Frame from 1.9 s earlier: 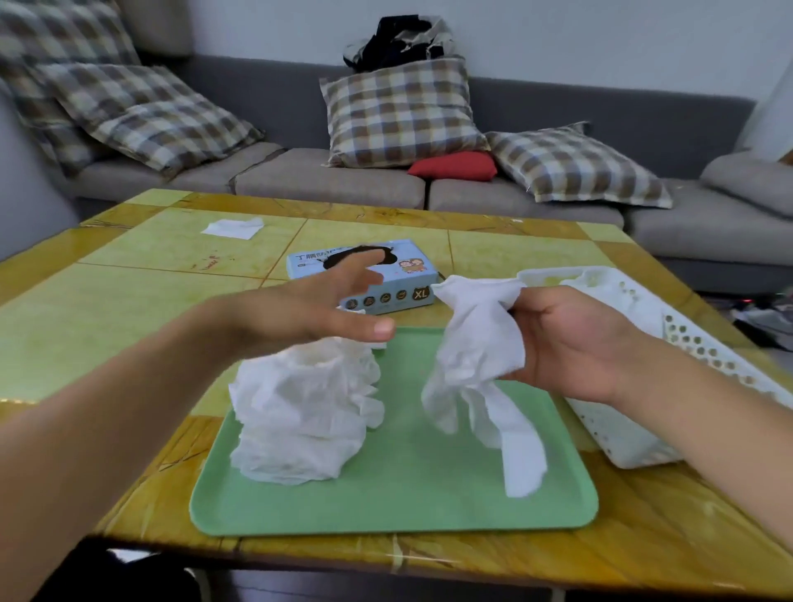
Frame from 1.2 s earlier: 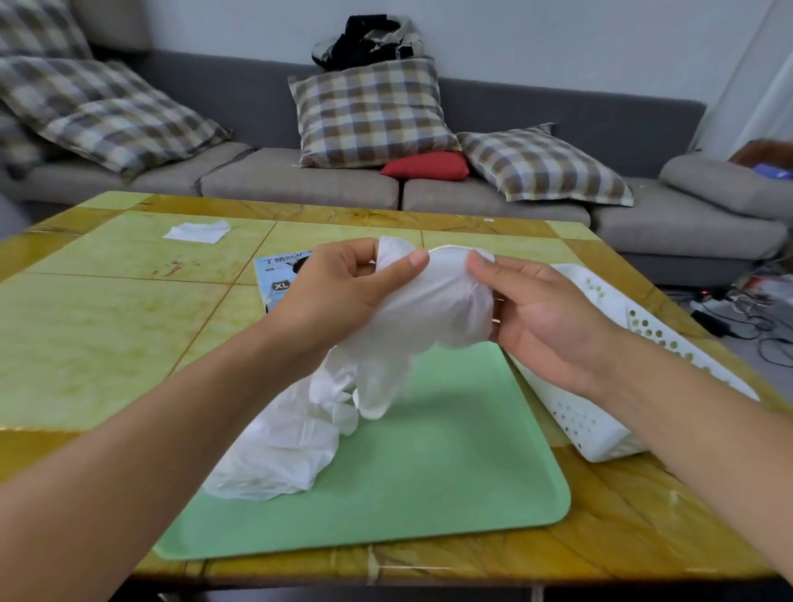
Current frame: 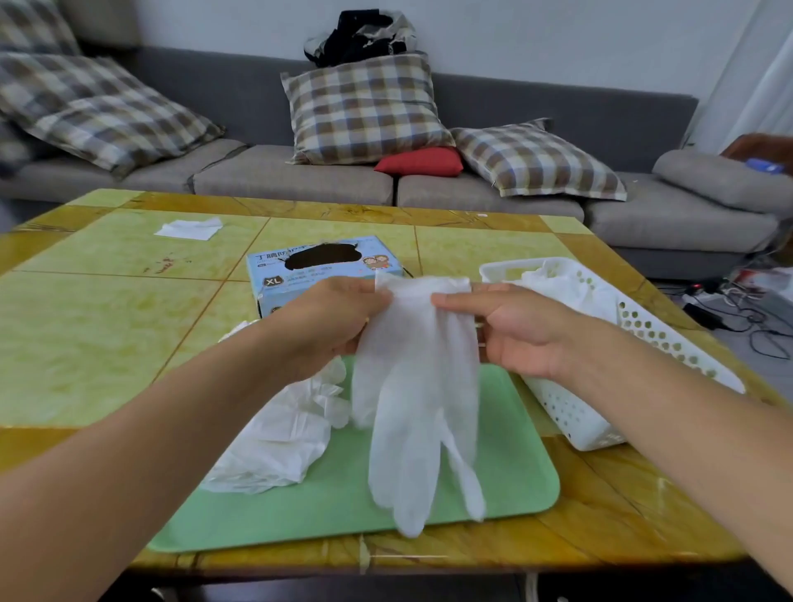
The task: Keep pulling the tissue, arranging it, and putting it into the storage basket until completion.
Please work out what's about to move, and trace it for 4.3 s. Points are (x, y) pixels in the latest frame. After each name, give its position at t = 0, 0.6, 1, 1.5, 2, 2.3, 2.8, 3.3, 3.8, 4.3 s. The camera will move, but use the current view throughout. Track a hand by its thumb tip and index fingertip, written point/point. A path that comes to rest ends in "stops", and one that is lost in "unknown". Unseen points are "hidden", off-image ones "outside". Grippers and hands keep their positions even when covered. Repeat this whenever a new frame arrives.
white disposable glove: (418, 385) (430, 380) (422, 429) stops
white disposable glove: hidden hidden hidden (241, 391) (364, 403) (421, 307) (442, 341) (378, 367) (425, 338) (446, 401)
left hand: (387, 291)/(408, 303) (406, 430)/(415, 428) (411, 431)/(422, 421) (239, 438)/(276, 340) (251, 417)/(285, 329) (326, 355)/(327, 237) (390, 298)/(397, 295) (386, 292)/(396, 279) (415, 314)/(418, 306) (407, 347)/(422, 347)
right hand: (429, 303)/(424, 301) (467, 434)/(459, 430) (426, 458)/(413, 403) (248, 443)/(248, 433) (373, 362)/(366, 372) (428, 294)/(392, 292) (431, 322)/(402, 330) (380, 346)/(362, 313) (429, 283)/(418, 284) (453, 332)/(433, 336)

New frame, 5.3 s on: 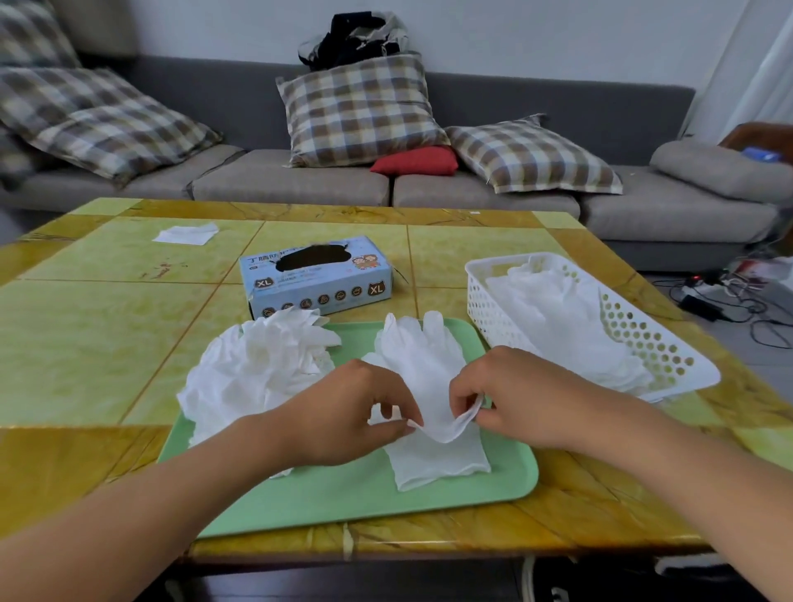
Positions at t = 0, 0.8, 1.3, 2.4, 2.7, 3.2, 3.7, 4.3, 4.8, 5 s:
white disposable glove: (437, 460) (427, 361) (487, 299) (577, 297) hidden hidden hidden hidden hidden hidden
white disposable glove: (428, 372) (418, 350) (467, 308) (555, 304) (560, 326) (560, 326) hidden hidden hidden hidden
left hand: (415, 424)/(426, 421) (434, 363)/(423, 341) (493, 221)/(486, 233) (581, 355)/(582, 350) (608, 322)/(595, 324) (544, 324)/(534, 287) (237, 345)/(250, 330) (262, 451)/(290, 343) (279, 389)/(284, 352) (266, 361)/(276, 353)
right hand: (477, 407)/(456, 418) (441, 340)/(434, 338) (510, 281)/(480, 275) (623, 343)/(614, 331) (618, 322)/(612, 327) (572, 362)/(516, 281) (216, 434)/(229, 396) (315, 436)/(301, 410) (320, 361)/(321, 353) (253, 450)/(259, 428)

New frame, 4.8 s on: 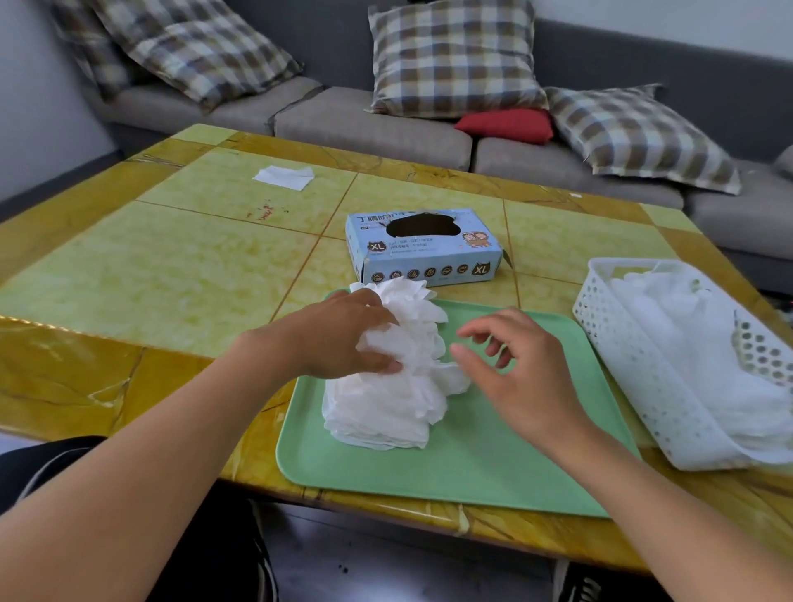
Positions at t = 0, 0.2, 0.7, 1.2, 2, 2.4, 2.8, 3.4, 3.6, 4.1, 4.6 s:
white disposable glove: hidden (387, 374) (429, 386) (633, 338) (581, 354) (654, 162) (556, 382) (563, 410) stops
white disposable glove: hidden hidden hidden hidden hidden hidden hidden hidden (392, 383) (571, 320) (592, 305)
left hand: (402, 362)/(398, 322) (387, 330)/(390, 322) (415, 341)/(405, 303) (377, 385)/(421, 292) (564, 268)/(595, 293) (630, 139)/(572, 169) (500, 441)/(510, 438) (392, 352)/(397, 322) (360, 435)/(405, 327) (455, 394)/(459, 269) (595, 241)/(614, 267)
right hand: (456, 347)/(455, 338) (376, 416)/(377, 395) (484, 396)/(473, 402) (660, 307)/(635, 288) (591, 294)/(567, 281) (647, 156)/(656, 131) (568, 463)/(553, 454) (391, 425)/(379, 408) (425, 422)/(416, 421) (599, 276)/(577, 273) (637, 276)/(629, 251)

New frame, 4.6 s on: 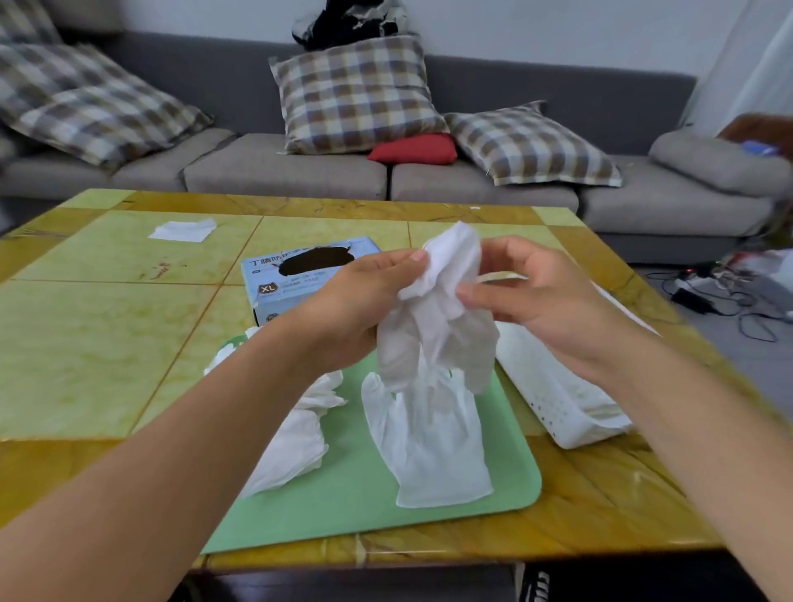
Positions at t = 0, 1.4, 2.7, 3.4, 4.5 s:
white disposable glove: (434, 441) (434, 441) (417, 339) (451, 283) (621, 196)
white disposable glove: (437, 317) (426, 388) (420, 329) (448, 278) (613, 195)
left hand: (427, 259)/(452, 278) (402, 430)/(424, 426) (409, 270)/(423, 284) (451, 207)/(464, 209) (593, 205)/(587, 211)
right hand: (460, 285)/(461, 262) (468, 421)/(447, 423) (417, 356)/(416, 310) (477, 225)/(451, 214) (619, 215)/(628, 196)

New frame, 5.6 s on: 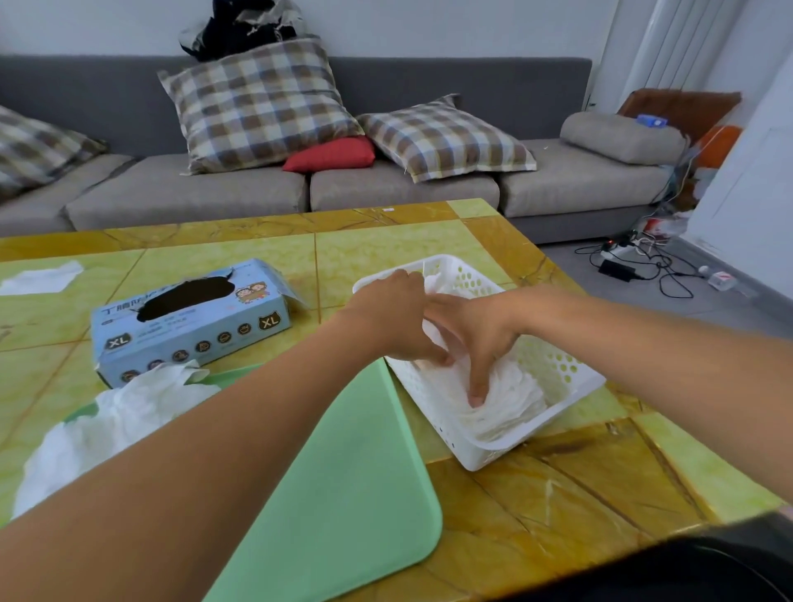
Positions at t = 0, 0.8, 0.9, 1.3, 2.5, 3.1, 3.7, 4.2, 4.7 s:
white disposable glove: hidden hidden hidden (112, 534) (239, 416) (227, 401) (267, 456) (278, 488) (283, 402)
left hand: (454, 362)/(418, 302) (357, 309)/(357, 295) (263, 333)/(270, 334) (81, 513)/(101, 437) (66, 489)/(100, 382) (181, 338)/(229, 333) (199, 364)/(234, 375) (230, 395)/(242, 424) (238, 429)/(273, 426)
right hand: (473, 403)/(402, 303) (345, 318)/(350, 303) (255, 398)/(265, 387) (118, 511)/(106, 494) (266, 365)/(258, 364) (251, 393)/(276, 318) (275, 350)/(262, 375) (276, 433)/(272, 428) (353, 405)/(308, 392)

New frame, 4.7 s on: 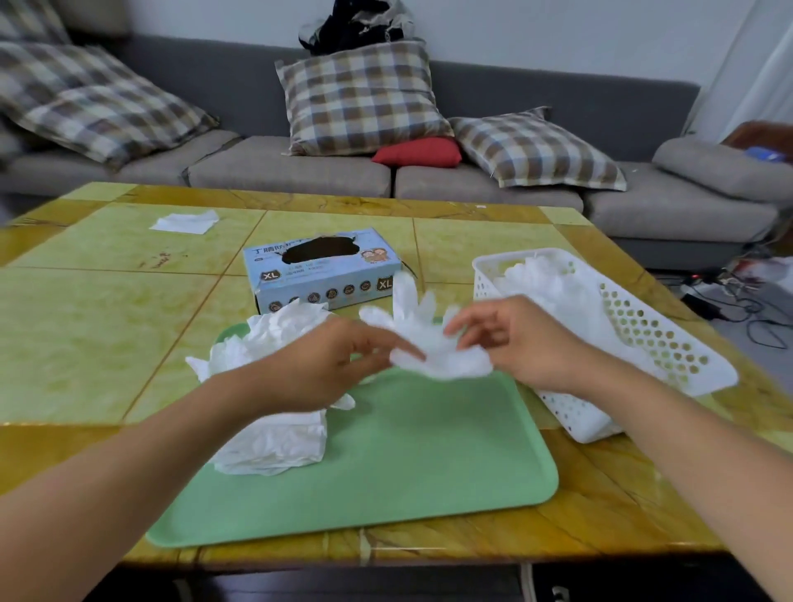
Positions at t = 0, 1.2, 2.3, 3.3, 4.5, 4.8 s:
white disposable glove: (430, 341) (431, 460) stops
white disposable glove: hidden hidden (295, 388) (382, 415) (420, 366) (415, 355)
left hand: (398, 353)/(422, 359) (266, 417)/(304, 348) (269, 401)/(297, 340) (241, 382)/(278, 322) (409, 292)/(464, 312) (397, 279)/(421, 306)
right hand: (481, 359)/(446, 339) (267, 444)/(267, 407) (321, 346)/(325, 335) (404, 385)/(408, 405) (424, 311)/(408, 300) (450, 271)/(425, 300)

